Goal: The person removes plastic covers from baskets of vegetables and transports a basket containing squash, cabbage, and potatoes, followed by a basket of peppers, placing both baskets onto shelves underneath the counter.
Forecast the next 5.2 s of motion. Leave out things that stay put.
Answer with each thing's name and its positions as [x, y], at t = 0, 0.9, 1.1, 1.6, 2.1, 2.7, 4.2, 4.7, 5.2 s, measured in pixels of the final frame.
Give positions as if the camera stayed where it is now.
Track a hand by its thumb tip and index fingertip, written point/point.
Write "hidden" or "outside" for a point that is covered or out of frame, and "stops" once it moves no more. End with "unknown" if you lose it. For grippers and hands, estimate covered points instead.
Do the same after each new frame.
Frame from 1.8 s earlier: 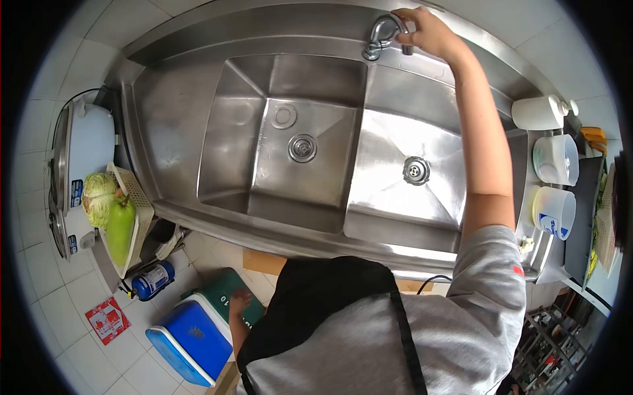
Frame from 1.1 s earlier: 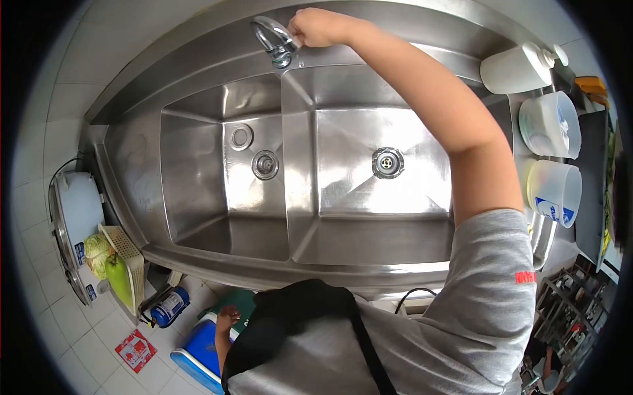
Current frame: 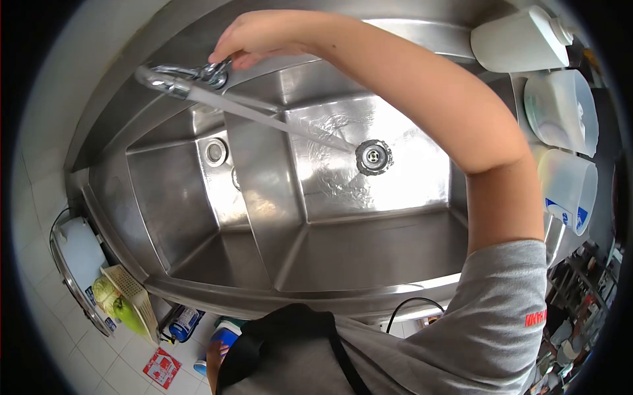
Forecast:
chrome gooseneck faucet: [178, 76] [189, 65] stops
blue cooler with white rim: [220, 342] [220, 342] [220, 342] [220, 342] [220, 342] [235, 355] [241, 360] stops
large stainless steel bowl: hidden hidden [166, 279] [166, 279] hidden hidden [166, 277] [189, 337] [211, 386]
left hand: [221, 340]/[224, 340] [236, 307]/[238, 304] [227, 314]/[229, 309] [281, 354]/[284, 353] [251, 388]/[253, 389] outside outside [288, 356]/[291, 354] [272, 361]/[278, 357]

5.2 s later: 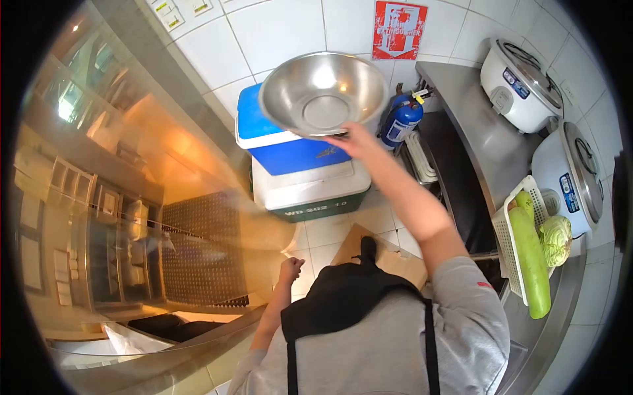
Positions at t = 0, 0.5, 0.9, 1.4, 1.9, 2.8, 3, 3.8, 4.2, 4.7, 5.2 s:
large stainless steel bowl: [323, 95] [303, 86] stops
white basket of squash, cabbage and potatoes: [527, 242] [527, 242] [527, 242] [527, 242] [523, 242] [417, 195] [434, 205] [461, 200] [481, 191] [506, 185] [515, 187]
left hand: [302, 259]/[301, 269] [303, 263]/[299, 267] [325, 249]/[324, 253] [501, 183]/[501, 184] [512, 186]/[504, 186] [396, 150]/[389, 156] [431, 158]/[424, 161] [389, 229]/[385, 230] [364, 239]/[364, 241] [367, 233]/[367, 233] [380, 232]/[380, 232]
right hand: [341, 123]/[334, 123] [354, 220]/[354, 224] [433, 315]/[429, 315] [531, 334]/[530, 325] [541, 288]/[539, 285] [445, 231]/[443, 229] [459, 239]/[457, 238] [466, 191]/[463, 189] [476, 185]/[478, 187] [496, 183]/[500, 180] [510, 194]/[515, 190]

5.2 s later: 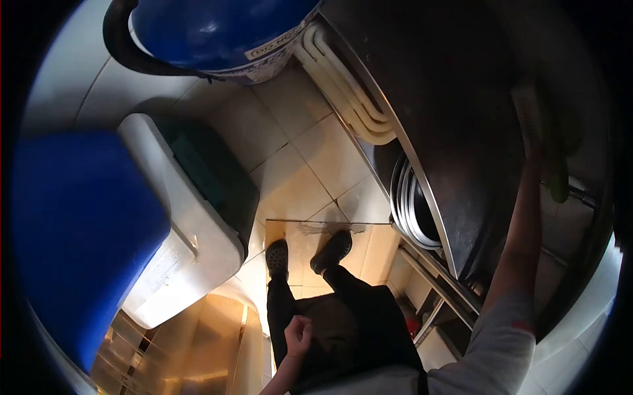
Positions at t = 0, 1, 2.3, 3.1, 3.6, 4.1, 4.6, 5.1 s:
left hand: [308, 325]/[308, 324] [318, 290]/[320, 291] [280, 345]/[274, 338] outside outside outside outside outside
right hand: [536, 144]/[545, 140] [531, 140]/[536, 133] outside/[382, 393] outside outside outside outside outside

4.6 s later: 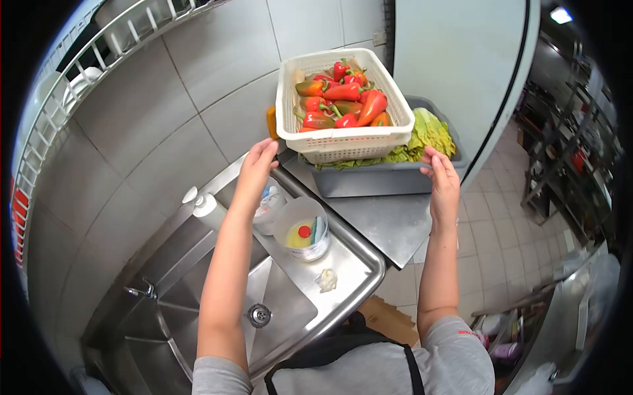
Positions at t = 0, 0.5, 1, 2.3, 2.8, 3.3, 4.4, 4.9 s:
white basket of red peppers: [342, 97] [340, 97] [358, 106] outside [171, 394] [149, 357] hidden hidden
left hand: [270, 143]/[276, 142] [293, 116]/[293, 110] [301, 162]/[295, 129] outside outside [161, 376]/[159, 374] [126, 328]/[128, 325] [129, 322]/[132, 322]
right hand: [436, 157]/[426, 150] [405, 108]/[396, 104] [461, 144]/[443, 112] outside [150, 369]/[151, 366] [135, 342]/[133, 337] [126, 335]/[125, 329] [125, 328]/[125, 321]

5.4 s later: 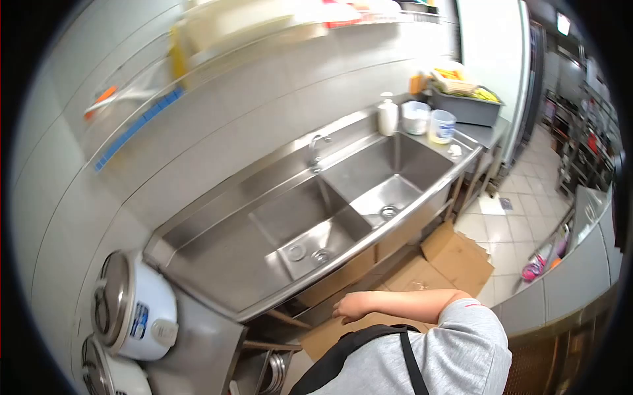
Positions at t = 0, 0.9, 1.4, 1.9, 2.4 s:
left hand: [297, 354]/[299, 355] [442, 245]/[439, 248] [495, 207]/[488, 210] [492, 201]/[491, 202] [519, 194]/[518, 197]
right hand: [342, 325]/[333, 317] [475, 284]/[474, 287] [506, 273]/[504, 276] [537, 248]/[535, 252] [569, 172]/[568, 175]

